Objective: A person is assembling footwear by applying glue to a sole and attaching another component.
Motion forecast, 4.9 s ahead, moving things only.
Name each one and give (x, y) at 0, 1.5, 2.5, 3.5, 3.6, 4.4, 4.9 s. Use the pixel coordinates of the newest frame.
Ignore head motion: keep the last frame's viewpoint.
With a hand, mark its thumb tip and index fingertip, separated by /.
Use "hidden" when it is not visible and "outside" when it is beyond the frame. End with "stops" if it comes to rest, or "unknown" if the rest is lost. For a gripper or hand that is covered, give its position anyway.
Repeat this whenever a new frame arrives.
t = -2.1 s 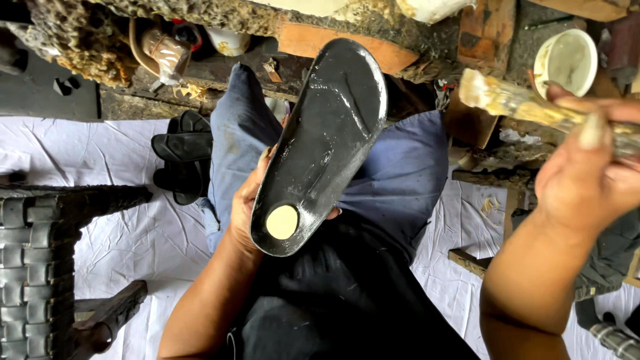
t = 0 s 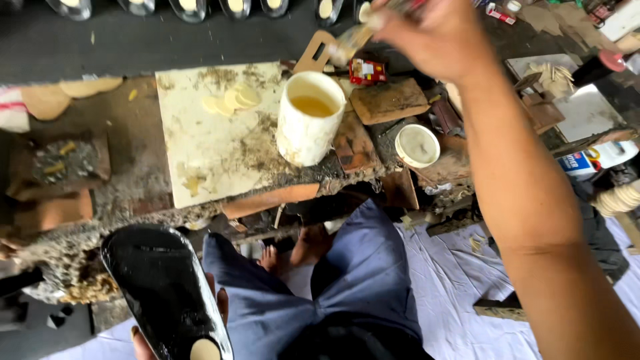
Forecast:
black sole with cream heel pad: (168, 295) (191, 240) (205, 249) (214, 244) (219, 242) (168, 258) (173, 257)
red-handled glue brush: (375, 22) (284, 258) (290, 261) (282, 295) (286, 289) (282, 254) (309, 246)
left hand: (157, 298)/(183, 255) (167, 266)/(203, 232) (180, 263)/(187, 238) (184, 259)/(206, 234) (188, 256)/(222, 230) (157, 293)/(147, 262) (157, 289)/(154, 257)
right hand: (371, 21)/(376, 13) (283, 266)/(282, 252) (289, 283)/(283, 269) (281, 305)/(276, 288) (285, 302)/(280, 284) (291, 242)/(285, 240) (306, 241)/(305, 236)

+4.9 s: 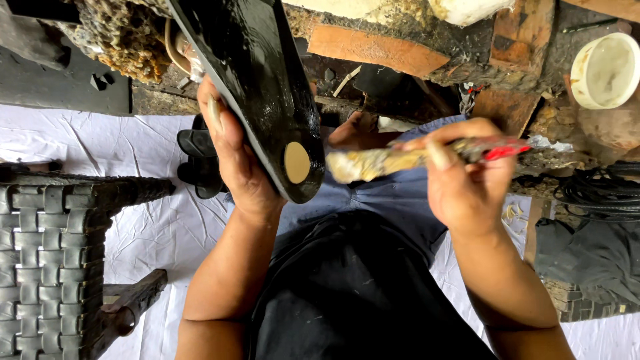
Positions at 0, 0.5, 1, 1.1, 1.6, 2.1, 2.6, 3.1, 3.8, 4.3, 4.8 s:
black sole with cream heel pad: (255, 85) (302, 102) (341, 129) (343, 132) (299, 111) (291, 104) (287, 104) (212, 96) (263, 118) (283, 142) (271, 137)
red-handled glue brush: (425, 158) (387, 195) (377, 193) (358, 195) (330, 308) (295, 279) (287, 283) (337, 261) (536, 98) outside outside
left hand: (227, 121)/(229, 72) (262, 116)/(287, 95) (294, 132)/(343, 135) (298, 135)/(336, 140) (249, 119)/(314, 109) (233, 112)/(296, 98) (230, 108)/(293, 91) (164, 111)/(207, 74) (218, 127)/(266, 108) (240, 136)/(289, 125) (171, 147)/(275, 113)
right hand: (424, 150)/(428, 142) (371, 209)/(386, 196) (372, 208)/(387, 188) (355, 207)/(368, 193) (327, 328)/(324, 309) (303, 287)/(297, 276) (293, 304)/(289, 289) (348, 267)/(343, 250) (573, 108)/(574, 94) outside outside

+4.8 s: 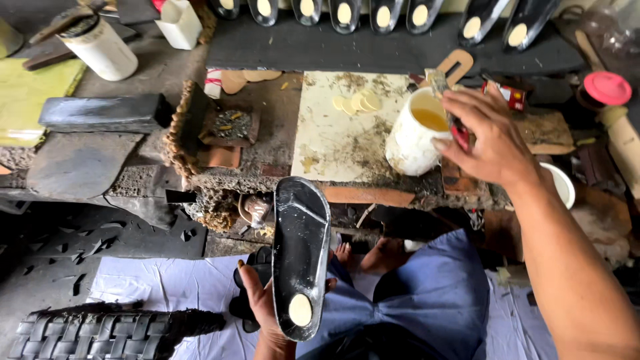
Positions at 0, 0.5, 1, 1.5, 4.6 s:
black sole with cream heel pad: (301, 258) (331, 256) (343, 263) (345, 262) (304, 262)
red-handled glue brush: (448, 108) (417, 150) (417, 150) (417, 150) (470, 140)
left hand: (243, 268)/(303, 243) (271, 265)/(318, 237) (282, 271)/(324, 244) (279, 273)/(323, 249) (245, 273)/(308, 241)
right hand: (435, 142)/(438, 100) (417, 262)/(382, 243) (408, 267)/(355, 252) (413, 259)/(365, 255) (450, 149)/(452, 133)

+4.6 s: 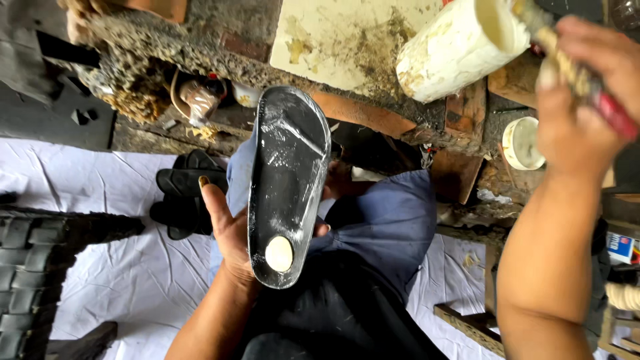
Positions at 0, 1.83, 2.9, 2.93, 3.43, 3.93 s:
black sole with cream heel pad: (289, 185) (289, 189) (341, 180) (325, 182) (344, 187) (342, 171)
red-handled glue brush: (570, 68) (587, 11) (506, 35) stops
left hand: (203, 189)/(296, 160) (239, 202)/(321, 184) unknown
right hand: (549, 73)/(562, 50) outside (407, 186)/(370, 179) (410, 186)/(367, 179) (399, 187)/(352, 177) (404, 196)/(360, 174)

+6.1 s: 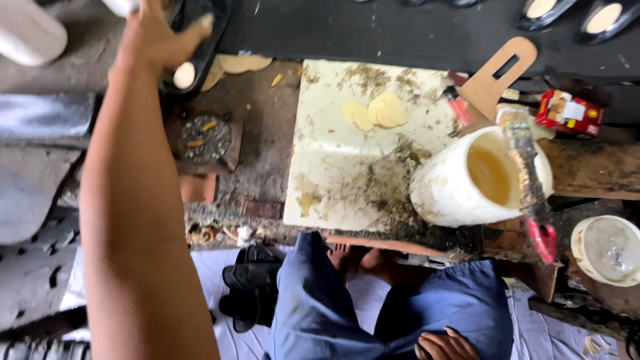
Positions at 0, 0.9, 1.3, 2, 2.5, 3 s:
black sole with cream heel pad: (197, 40) outside stops
plain black sole: hidden (245, 278) (246, 276) (246, 272) (163, 329) (232, 329)
left hand: (208, 21)/outside (248, 312)/(253, 314) (251, 268)/(252, 294) (252, 267)/(255, 275) (174, 332)/(177, 322) (211, 346)/(239, 314)
right hand: (422, 341)/(420, 339) (394, 348)/(395, 339) (395, 341)/(396, 333) (399, 343)/(400, 333) (386, 340)/(387, 337) (301, 359)/(304, 333)

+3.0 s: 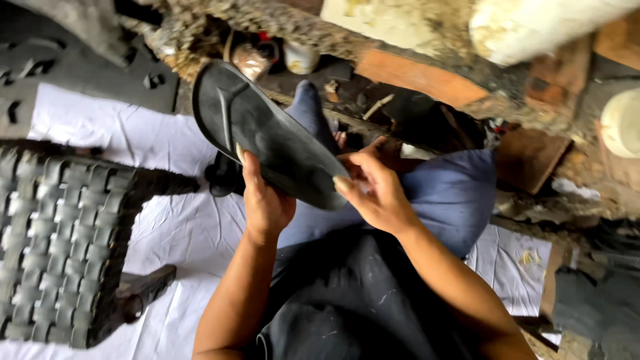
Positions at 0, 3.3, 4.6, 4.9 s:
plain black sole: (270, 135) (327, 176) (330, 186) (330, 183)
left hand: (240, 155)/(270, 133) (291, 177)/(334, 180) (296, 183)/(341, 188) (296, 181)/(341, 188)
right hand: (336, 181)/(340, 161) outside outside outside

